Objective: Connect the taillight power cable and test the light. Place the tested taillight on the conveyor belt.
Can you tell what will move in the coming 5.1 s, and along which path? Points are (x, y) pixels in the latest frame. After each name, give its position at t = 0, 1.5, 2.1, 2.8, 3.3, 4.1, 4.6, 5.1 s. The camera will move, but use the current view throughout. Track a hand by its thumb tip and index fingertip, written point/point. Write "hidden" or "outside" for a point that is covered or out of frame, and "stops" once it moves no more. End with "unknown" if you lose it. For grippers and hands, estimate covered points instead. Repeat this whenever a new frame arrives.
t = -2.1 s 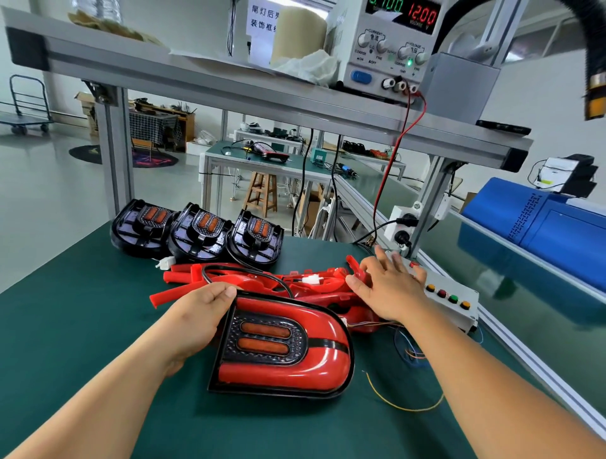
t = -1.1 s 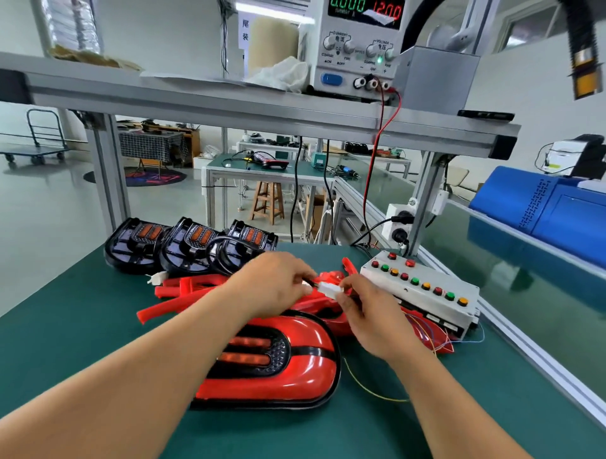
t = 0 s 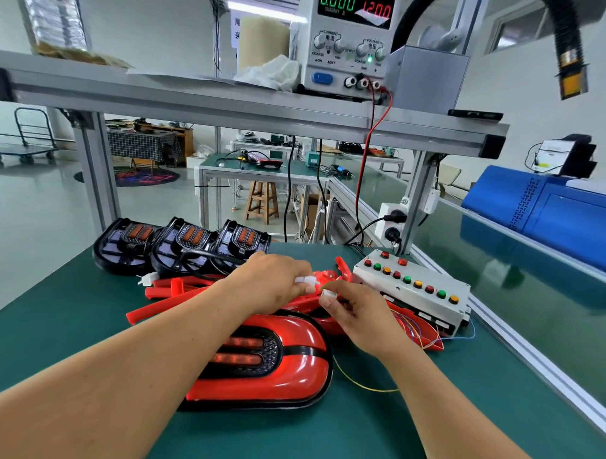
red and black taillight with cable: (259, 362) (261, 354) (295, 288) (282, 269) (231, 247) (274, 275) (437, 261) (597, 299)
white test connector with colored wires: (329, 298) (399, 334) (399, 334) (399, 334) (399, 334) (399, 334) (399, 334) hidden
right hand: (319, 294)/(317, 291) (283, 311)/(279, 310) (338, 270)/(317, 274) (333, 265)/(321, 260) (342, 265)/(325, 281) (312, 287)/(299, 264) (497, 263)/(458, 264) outside

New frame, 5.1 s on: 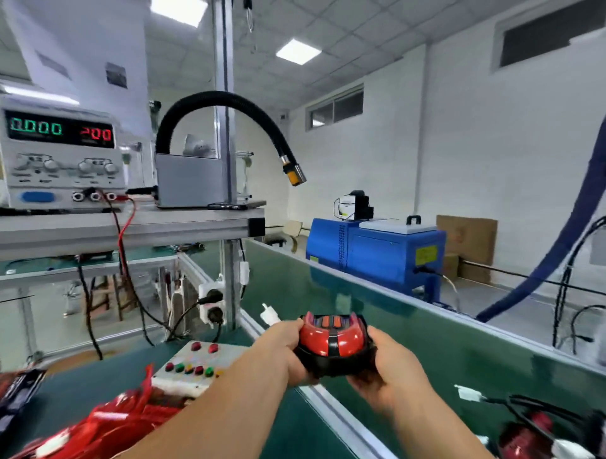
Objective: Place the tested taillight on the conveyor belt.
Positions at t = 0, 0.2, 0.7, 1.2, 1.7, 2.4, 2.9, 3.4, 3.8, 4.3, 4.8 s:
red and black taillight with cable: (333, 343) (333, 328) (325, 300) (327, 310) (453, 322) (449, 376) (435, 415) (440, 418) (443, 421) (449, 425) (449, 425)
left hand: (314, 325)/(333, 336) (309, 305)/(330, 318) (301, 288)/(316, 297) (307, 288)/(321, 300) (409, 290)/(429, 297) (417, 335)/(440, 355) (408, 380)/(425, 389) unknown
right hand: (352, 331)/(347, 331) (357, 322)/(349, 323) (350, 303)/(340, 306) (351, 316)/(345, 311) (511, 336)/(508, 338) (492, 394)/(476, 399) (466, 424)/(443, 414) unknown

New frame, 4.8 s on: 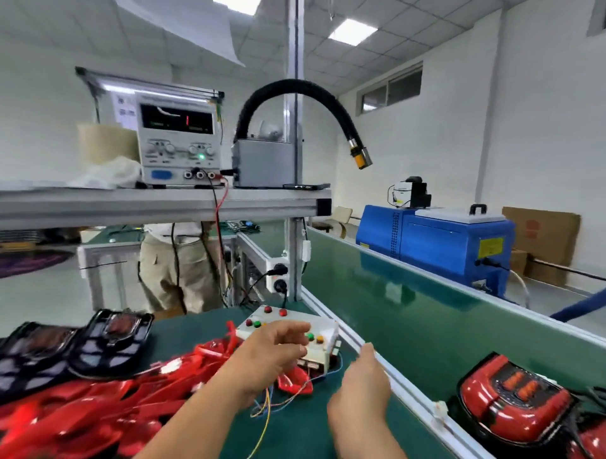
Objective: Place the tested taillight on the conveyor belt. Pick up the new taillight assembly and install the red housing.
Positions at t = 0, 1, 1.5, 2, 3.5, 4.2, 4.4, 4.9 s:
black taillight assembly with LED board: (114, 341) (114, 341) (104, 346) (105, 332) outside outside stops
curved red housing cover: hidden hidden hidden hidden hidden (167, 381) (146, 396) (110, 429)
left hand: (300, 351)/(310, 331) outside/(8, 387) outside/(11, 381) (1, 394)/(10, 374) outside (115, 420)/(132, 369) (99, 404)/(116, 375) (90, 409)/(95, 432)
right hand: (360, 343)/(352, 351) (123, 342)/(123, 354) (135, 360)/(137, 365) (134, 340)/(137, 348) (142, 422)/(173, 420) (182, 371)/(184, 387) (173, 380)/(163, 399) (147, 399)/(163, 412)

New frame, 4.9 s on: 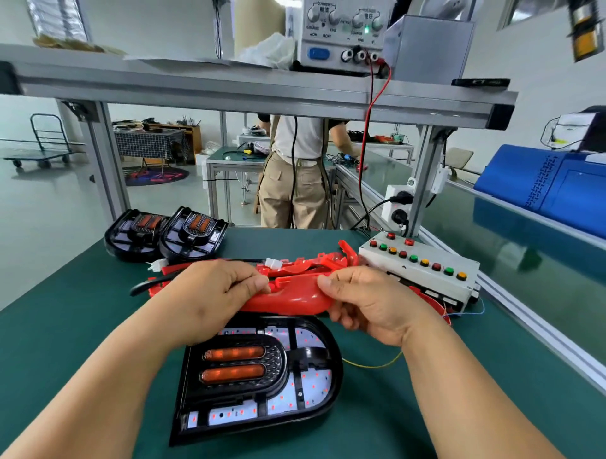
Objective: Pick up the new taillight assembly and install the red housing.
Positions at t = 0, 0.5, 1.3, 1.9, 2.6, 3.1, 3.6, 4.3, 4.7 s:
black taillight assembly with LED board: (256, 377) (257, 374) (262, 306) (263, 306) (260, 308) (265, 307) (264, 302) stops
curved red housing cover: (284, 298) (297, 312) (269, 332) (272, 333) (266, 336) (277, 335) (281, 325) (282, 320) (283, 328)
left hand: (266, 276)/(271, 297) (234, 344)/(233, 326) (220, 278)/(243, 277) (221, 271)/(246, 269) (242, 281)/(219, 265) (260, 356)/(250, 322) (277, 333)/(270, 313) (271, 334)/(278, 313) (266, 339)/(271, 323)
right hand: (317, 281)/(327, 298) (343, 284)/(350, 301) (309, 308)/(318, 326) (306, 312)/(330, 343) (292, 313)/(329, 338) (292, 310)/(317, 312) (295, 303)/(307, 302) (291, 301)/(304, 298) (291, 301)/(308, 310)

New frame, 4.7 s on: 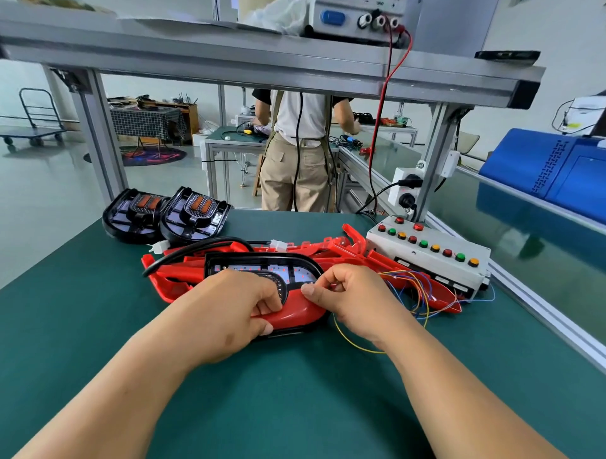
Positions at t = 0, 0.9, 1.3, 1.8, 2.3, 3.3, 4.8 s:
black taillight assembly with LED board: (273, 287) (264, 280) (285, 257) (293, 247) (288, 245) (296, 244) (283, 280)
curved red housing cover: (292, 313) (277, 308) (289, 285) (296, 275) (292, 274) (298, 274) (292, 301)
curved red housing cover: hidden hidden (151, 271) (151, 271) (151, 271) (151, 271) (164, 281)
left hand: (274, 324)/(280, 308) (232, 315)/(239, 291) (237, 277)/(252, 271) (243, 267)/(257, 259) (260, 273)/(256, 247) (256, 260)/(266, 240) (151, 317)/(177, 295)
right hand: (300, 285)/(317, 295) (305, 275)/(322, 275) (322, 265)/(314, 256) (332, 254)/(327, 242) (324, 261)/(315, 244) (331, 258)/(319, 239) (327, 260)/(311, 261)

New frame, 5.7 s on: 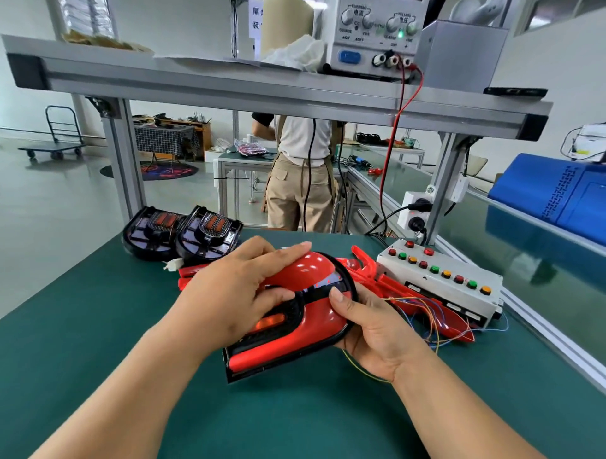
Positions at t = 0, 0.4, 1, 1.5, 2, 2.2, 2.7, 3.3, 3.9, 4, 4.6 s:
black taillight assembly with LED board: (289, 314) (285, 318) (288, 319) (291, 319) (301, 318) (315, 293) (308, 302) (309, 299) (317, 302) (312, 304) (300, 313)
curved red housing cover: (298, 339) (295, 344) (297, 346) (301, 344) (312, 344) (322, 323) (318, 332) (317, 331) (322, 336) (320, 338) (307, 346)
curved red housing cover: (292, 271) (300, 276) (309, 279) (315, 279) (314, 276) (328, 258) (318, 265) (318, 262) (328, 265) (324, 268) (310, 278)
left hand: (296, 288)/(311, 234) (291, 285)/(306, 250) (284, 286)/(301, 247) (290, 281)/(316, 254) (300, 277)/(302, 235) (270, 264)/(254, 227) (260, 257)/(273, 253) (267, 254)/(275, 254) (267, 252)/(285, 249) (259, 253)/(280, 245) (257, 258)/(264, 284)
right hand: (325, 295)/(311, 283) (325, 299)/(311, 286) (324, 300)/(310, 280) (330, 299)/(312, 277) (348, 268)/(326, 268) (372, 258)/(343, 260) (356, 268)/(337, 261) (359, 263)/(343, 262) (381, 250)/(358, 285) (376, 250)/(357, 288) (367, 262)/(354, 306)

